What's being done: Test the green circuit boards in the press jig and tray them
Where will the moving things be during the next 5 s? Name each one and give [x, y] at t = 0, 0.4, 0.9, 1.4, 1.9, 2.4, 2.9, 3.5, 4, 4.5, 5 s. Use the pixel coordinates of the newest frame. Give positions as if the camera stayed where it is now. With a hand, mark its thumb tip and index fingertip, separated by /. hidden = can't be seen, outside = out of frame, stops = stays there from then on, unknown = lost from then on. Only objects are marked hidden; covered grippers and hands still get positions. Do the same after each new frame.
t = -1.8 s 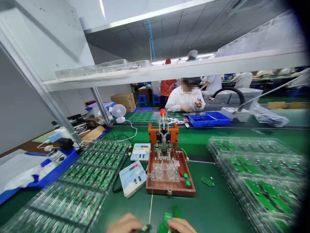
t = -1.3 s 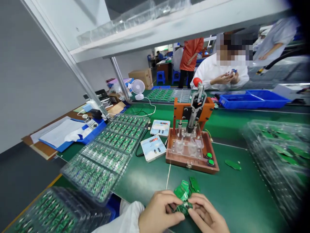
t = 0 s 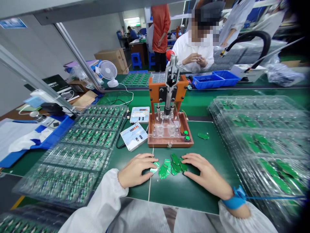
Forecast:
small green circuit board: [155, 167] [155, 149] [160, 131] stops
small green circuit board: [183, 165] [187, 147] [172, 132] stops
red-handled press jig lever: [170, 55] [170, 55] [170, 55] [170, 55] [169, 56] [170, 63] [169, 101] [172, 104] [176, 105] stops
left hand: [152, 172]/[157, 170] [155, 154]/[156, 149] [160, 134]/[162, 130] [162, 137]/[163, 134] [177, 158]/[182, 154] [176, 157]/[181, 156] [177, 156]/[183, 156] [175, 159]/[176, 158] [141, 133]/[143, 117] [141, 139]/[142, 120] [138, 137]/[139, 117]
right hand: [184, 170]/[181, 163] [187, 153]/[185, 147] [171, 134]/[169, 129] [175, 131]/[173, 128] [174, 49]/[172, 55] [178, 60]/[164, 40] [173, 116]/[162, 107] [175, 118]/[169, 104] [175, 119]/[171, 103] stops

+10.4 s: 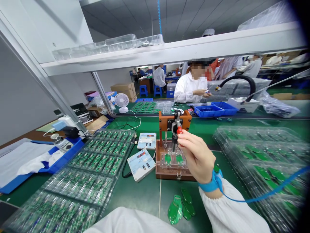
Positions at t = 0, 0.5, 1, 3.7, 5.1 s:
small green circuit board: [180, 159] [180, 159] [180, 159] outside hidden
small green circuit board: hidden hidden hidden [188, 211] [170, 163]
red-handled press jig lever: [180, 133] [184, 99] [176, 98] stops
right hand: [182, 145]/[177, 141] [183, 85]/[174, 84] [194, 123]/[191, 116] outside [186, 168]/[181, 160]

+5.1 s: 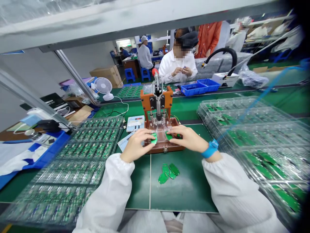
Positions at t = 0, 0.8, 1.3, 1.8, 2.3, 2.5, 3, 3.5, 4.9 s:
small green circuit board: [169, 136] [166, 135] [162, 135] [162, 135] [162, 135] [162, 135] [162, 135] hidden hidden
red-handled press jig lever: [155, 72] [155, 72] [155, 72] [155, 60] [153, 99] [156, 108] [158, 110] [160, 110] [162, 109]
left hand: [155, 144]/[156, 141] [156, 139]/[156, 137] [170, 158]/[173, 155] [177, 169]/[181, 161] [179, 171]/[181, 163] [179, 171]/[181, 163] [176, 168]/[177, 165] [138, 142]/[138, 125] [134, 148]/[135, 128]
right hand: [170, 141]/[166, 135] [166, 139]/[163, 134] [180, 114]/[176, 112] [150, 47]/[147, 55] [162, 108]/[149, 96] [161, 120]/[151, 111] [162, 122]/[155, 111] stops

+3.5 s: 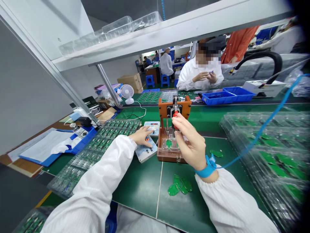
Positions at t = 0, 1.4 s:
left hand: [151, 147]/[153, 130] [147, 152]/[150, 132]

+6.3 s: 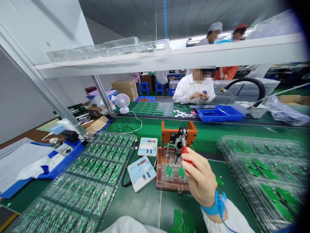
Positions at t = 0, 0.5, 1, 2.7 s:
small green circuit board: [182, 172] [182, 172] [182, 172] outside
red-handled press jig lever: [186, 155] [183, 109] [181, 110] [181, 110]
right hand: [186, 168]/[179, 164] [179, 94]/[174, 104] [195, 166]/[191, 162] outside

